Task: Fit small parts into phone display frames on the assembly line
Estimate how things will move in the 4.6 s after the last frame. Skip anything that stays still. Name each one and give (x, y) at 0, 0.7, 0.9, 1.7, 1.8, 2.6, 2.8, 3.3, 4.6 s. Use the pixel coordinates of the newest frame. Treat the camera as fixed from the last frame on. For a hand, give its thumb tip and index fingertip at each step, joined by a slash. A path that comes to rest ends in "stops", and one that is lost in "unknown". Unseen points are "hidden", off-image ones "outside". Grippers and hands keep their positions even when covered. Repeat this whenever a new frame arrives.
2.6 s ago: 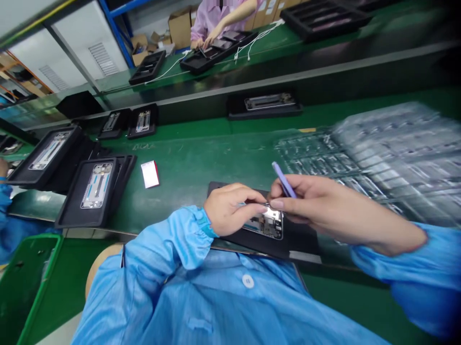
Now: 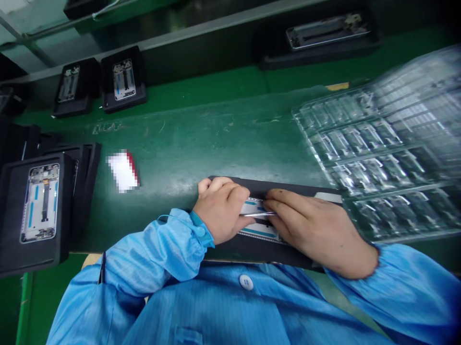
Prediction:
purple plastic spudger: (261, 214) (258, 212) (269, 213) (326, 216) (318, 221) (317, 213) (320, 210) (327, 210) hidden
left hand: (252, 219)/(247, 198) (249, 217)/(243, 198) (248, 216)/(242, 198) (249, 217)/(243, 199) (249, 217)/(243, 199) (252, 218)/(242, 200) (252, 218)/(242, 201) (254, 220)/(243, 202) (215, 198)/(217, 192)
right hand: (268, 208)/(263, 202) (278, 212)/(266, 204) unknown

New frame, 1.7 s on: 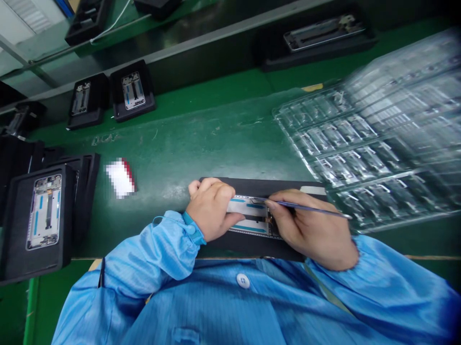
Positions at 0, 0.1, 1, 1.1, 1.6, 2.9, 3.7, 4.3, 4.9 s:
purple plastic spudger: (306, 208) (299, 213) (297, 206) (300, 203) (307, 202) hidden (214, 126) (236, 66) (319, 96)
flat black foam pad with tape: (261, 219) (261, 219) (261, 219) (261, 219) (261, 219) (259, 217) (231, 99) (237, 40) outside
phone display frame: (252, 216) (252, 216) (250, 215) (249, 216) (250, 216) (253, 221) (219, 91) (238, 20) outside
black foam tray with white mark: (133, 91) (133, 91) (133, 91) (133, 91) (133, 91) (133, 91) (133, 91) (141, 58) (236, 215)
phone display frame: (133, 90) (133, 90) (133, 90) (133, 90) (133, 90) (133, 90) (133, 90) (139, 43) (228, 205)
left hand: (241, 215)/(234, 198) (241, 214)/(233, 198) (244, 215)/(233, 199) (244, 216)/(233, 200) (245, 217)/(234, 201) (208, 198)/(208, 193) (185, 111)/(185, 98) (158, 107)/(157, 103) (170, 222)/(177, 229)

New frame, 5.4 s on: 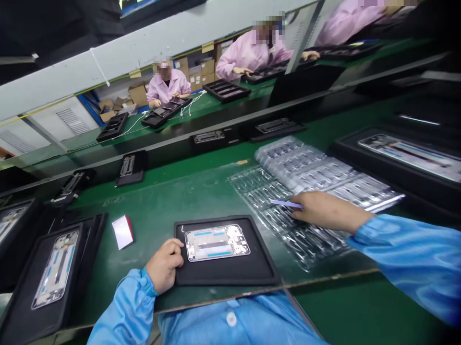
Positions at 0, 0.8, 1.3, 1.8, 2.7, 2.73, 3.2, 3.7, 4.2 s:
purple plastic spudger: (287, 204) (270, 168) (266, 192) (259, 235) (238, 282) (238, 282) (246, 282) (239, 246) (229, 245)
left hand: (178, 258)/(182, 270) (177, 249)/(184, 254) (241, 241)/(225, 226) (226, 250)/(215, 242) (237, 270)/(228, 264) (237, 271)/(229, 265) (233, 258)/(229, 256) (220, 239)/(220, 240) (218, 249)/(215, 233)
right hand: (294, 209)/(299, 211) (265, 173)/(277, 178) unknown

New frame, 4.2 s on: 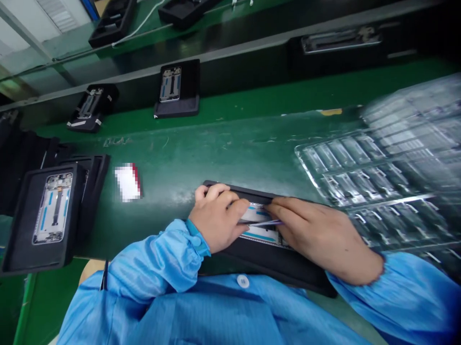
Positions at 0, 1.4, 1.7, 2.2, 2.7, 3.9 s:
purple plastic spudger: (263, 223) (267, 211) (262, 222) (259, 218) (266, 224) (263, 227)
left hand: (246, 224)/(246, 206) (247, 223)/(244, 209) (246, 223)/(243, 209) (246, 224)/(242, 210) stops
right hand: (277, 214)/(262, 207) (271, 208)/(263, 205) (270, 216)/(263, 207) (271, 212)/(259, 207) (273, 217)/(263, 205) (267, 219)/(258, 206)

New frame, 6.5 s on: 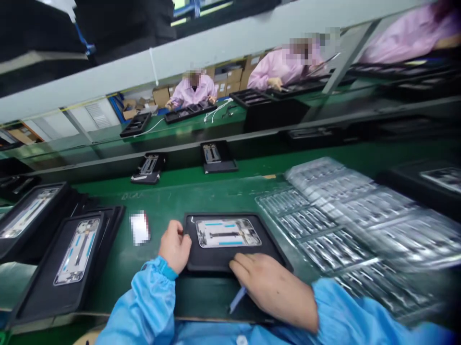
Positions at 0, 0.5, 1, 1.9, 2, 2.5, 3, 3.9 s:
purple plastic spudger: (238, 298) (276, 145) (293, 119) (313, 209) (310, 211) (329, 205) (250, 247) (274, 257)
black foam tray with white mark: (232, 243) (267, 136) (298, 147) stops
phone display frame: (228, 233) (268, 129) (295, 143) stops
black foam tray: (218, 157) (224, 153) (220, 163) (263, 278) (269, 284) (268, 280) (274, 289) (274, 289)
phone display frame: (212, 153) (217, 150) (215, 156) (267, 266) (274, 272) (273, 270) (275, 276) (275, 276)
small thin black part: hidden hidden hidden hidden hidden hidden (250, 257) (257, 243)
left hand: (187, 232)/(183, 230) (221, 170)/(216, 162) (204, 181)/(204, 179) (203, 253)/(213, 248) (208, 254)/(218, 249) (214, 241)/(220, 239) (253, 262)/(252, 258) (254, 247)/(252, 246)
right hand: (243, 268)/(236, 273) (267, 140)/(275, 141) (296, 122)/(298, 133) (300, 211)/(315, 212) (299, 213)/(314, 214) (317, 203)/(328, 216) (246, 263)/(258, 273) (275, 248)/(261, 245)

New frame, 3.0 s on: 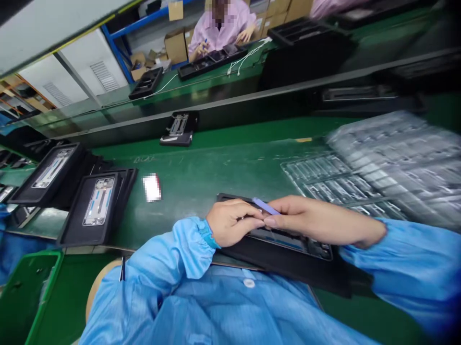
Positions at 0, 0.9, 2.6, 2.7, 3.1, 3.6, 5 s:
purple plastic spudger: (267, 207) (292, 218) (286, 214) (285, 211) (287, 214) (285, 218) (381, 221)
phone display frame: (288, 238) (288, 238) (287, 235) (287, 235) (286, 235) (286, 235) (276, 239)
small thin black part: (264, 217) (274, 205) hidden hidden hidden hidden hidden
left hand: (267, 221)/(265, 218) (270, 209)/(267, 208) (266, 242)/(263, 221) (266, 242)/(263, 220) (266, 241)/(262, 220) (266, 241)/(262, 220) (252, 244)/(250, 221)
right hand: (259, 220)/(270, 231) (295, 209)/(279, 206) (290, 213)/(289, 218) (290, 213)/(289, 217) (290, 216)/(291, 220) (291, 219)/(285, 217) (330, 216)/(308, 204)

